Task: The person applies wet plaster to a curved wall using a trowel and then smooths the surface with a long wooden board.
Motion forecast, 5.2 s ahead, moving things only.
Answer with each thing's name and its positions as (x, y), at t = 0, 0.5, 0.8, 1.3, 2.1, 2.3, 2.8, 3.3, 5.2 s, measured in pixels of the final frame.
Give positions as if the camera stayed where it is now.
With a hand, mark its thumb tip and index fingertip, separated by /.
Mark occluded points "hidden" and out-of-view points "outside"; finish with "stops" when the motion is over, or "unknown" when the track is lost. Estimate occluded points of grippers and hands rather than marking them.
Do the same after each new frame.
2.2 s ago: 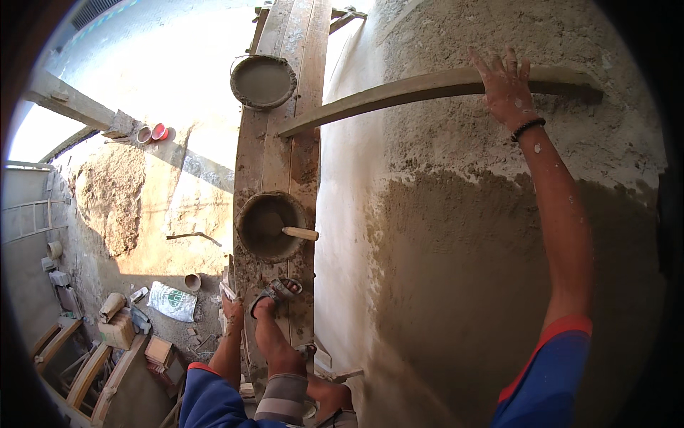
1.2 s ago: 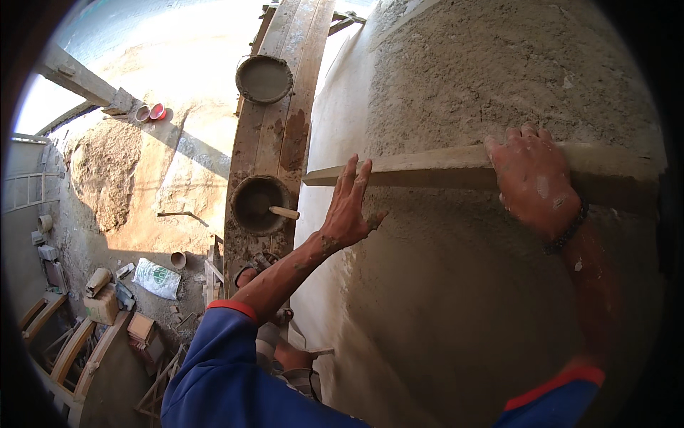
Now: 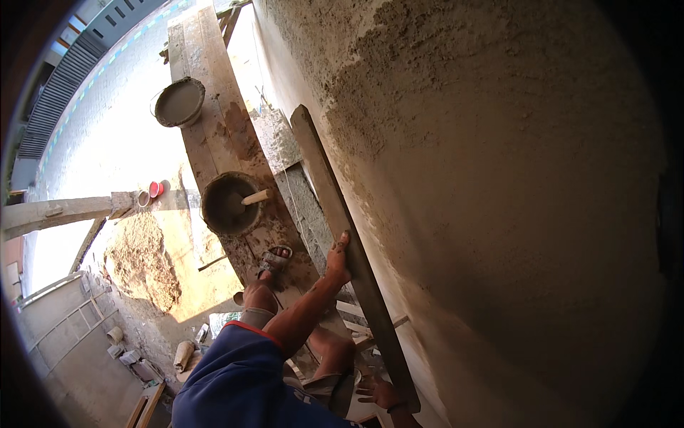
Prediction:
long wooden board: (355, 257) (364, 265) (376, 256) (374, 227) (372, 211) (369, 211) (373, 195) (393, 208) (328, 218)
left hand: (346, 233)/(350, 234) (353, 236)/(354, 238) (361, 226)/(359, 233) (359, 200)/(353, 207) (352, 168)/(347, 175) (351, 174)/(346, 180) (354, 150)/(349, 158) (386, 180)/(371, 182) (268, 250)/(283, 226)
right hand: (376, 374)/(363, 377) (411, 338)/(409, 330) (414, 310)/(411, 306) (407, 289)/(404, 284) (400, 269)/(398, 263) (400, 269)/(397, 263) (401, 261)/(399, 254) (421, 291)/(421, 284) unknown

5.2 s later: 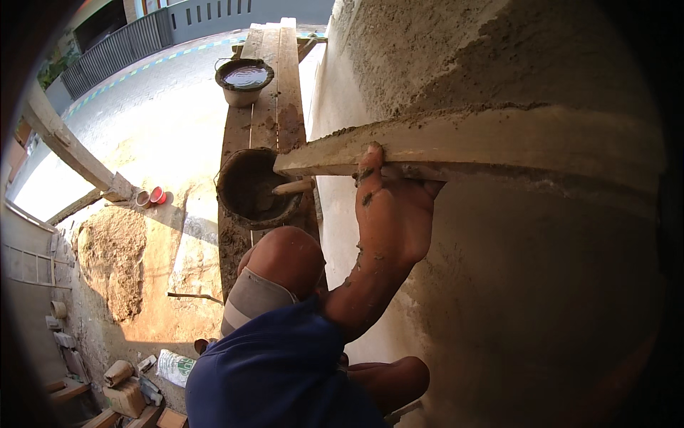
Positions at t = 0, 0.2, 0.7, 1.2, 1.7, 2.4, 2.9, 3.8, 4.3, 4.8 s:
long wooden board: (460, 144) (489, 244) (407, 303) (402, 301) (421, 229) (425, 260) (445, 219) (466, 206) (446, 249) (470, 211)
left hand: (372, 147)/(404, 127) (457, 216)/(471, 213) (395, 268)/(394, 278) (393, 269)/(391, 279) (411, 180)/(402, 195) (426, 234)/(414, 245) (433, 149)/(424, 166) (453, 130)/(436, 140) (448, 215)/(431, 225) (465, 160)/(448, 172)

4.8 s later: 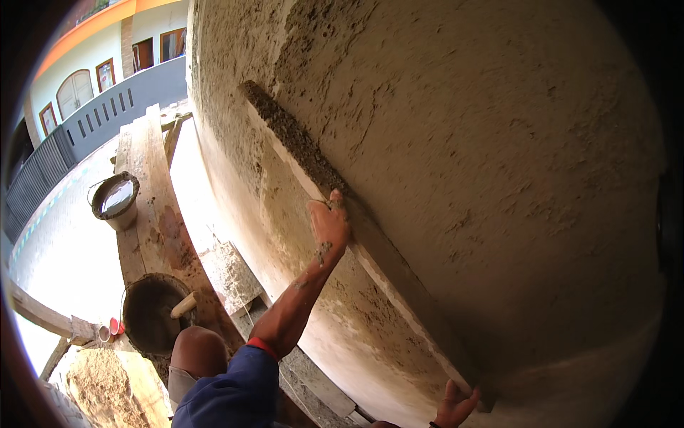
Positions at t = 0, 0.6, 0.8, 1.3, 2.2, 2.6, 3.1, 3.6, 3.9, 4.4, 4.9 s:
long wooden board: (372, 244) (387, 196) (397, 178) (220, 200) (83, 265) (92, 284) (203, 287) (376, 317) (383, 307) (377, 298) (378, 244)
left hand: (336, 191)/(326, 213) (317, 102)/(302, 125) (314, 81)/(304, 103) (158, 162)/(174, 170) (90, 306)/(91, 280) (87, 323)/(84, 297) (141, 263)/(158, 250) (363, 303)/(358, 304) (386, 306)/(376, 306) (357, 280)/(345, 281) (372, 220)/(338, 225)
right hand: (480, 387)/(477, 375) (501, 355)/(493, 338) (528, 346)/(518, 326) (600, 346)/(596, 306) (90, 103)/(114, 78) unknown

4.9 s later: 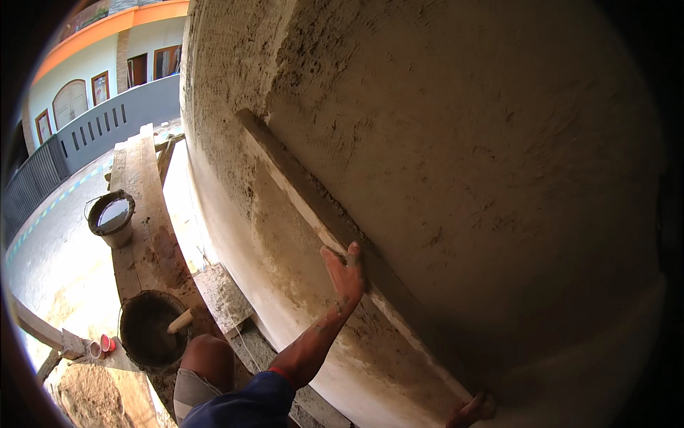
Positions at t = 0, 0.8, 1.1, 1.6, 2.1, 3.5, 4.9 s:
long wooden board: (363, 262) (376, 233) (419, 164) (415, 189) (495, 128) (58, 231) (42, 316)
left hand: (356, 239)/(325, 245) (377, 217)/(349, 222) (365, 73)/(331, 86) (398, 135)/(361, 145) (417, 26)/(374, 31) (71, 310)/(70, 292) (67, 332)/(48, 325)
right hand: (465, 397)/(477, 395) (485, 393)/(501, 383) (508, 353)/(534, 341) (510, 374)/(532, 358) (556, 339)/(582, 324) unknown

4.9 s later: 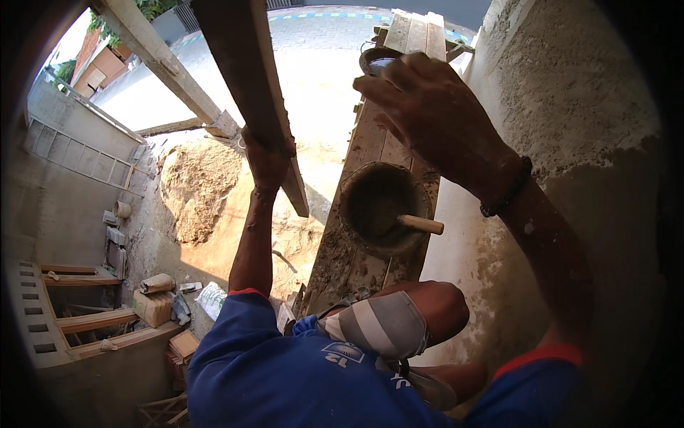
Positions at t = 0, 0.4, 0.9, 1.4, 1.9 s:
long wooden board: (262, 107) (204, 142) (202, 145) (198, 149) (197, 130)
trowel with wooden handle: (404, 220) (404, 219) (412, 178) (415, 204) (257, 149)
left hand: (290, 141)/(262, 120) (226, 158)/(205, 144) (228, 168)/(208, 159) (230, 170)/(208, 160) (225, 150)/(200, 141)
right hand: (388, 131)/(374, 104) (417, 233)/(423, 221) (436, 214)/(441, 194) (428, 226)/(434, 212) (287, 196)/(293, 167)

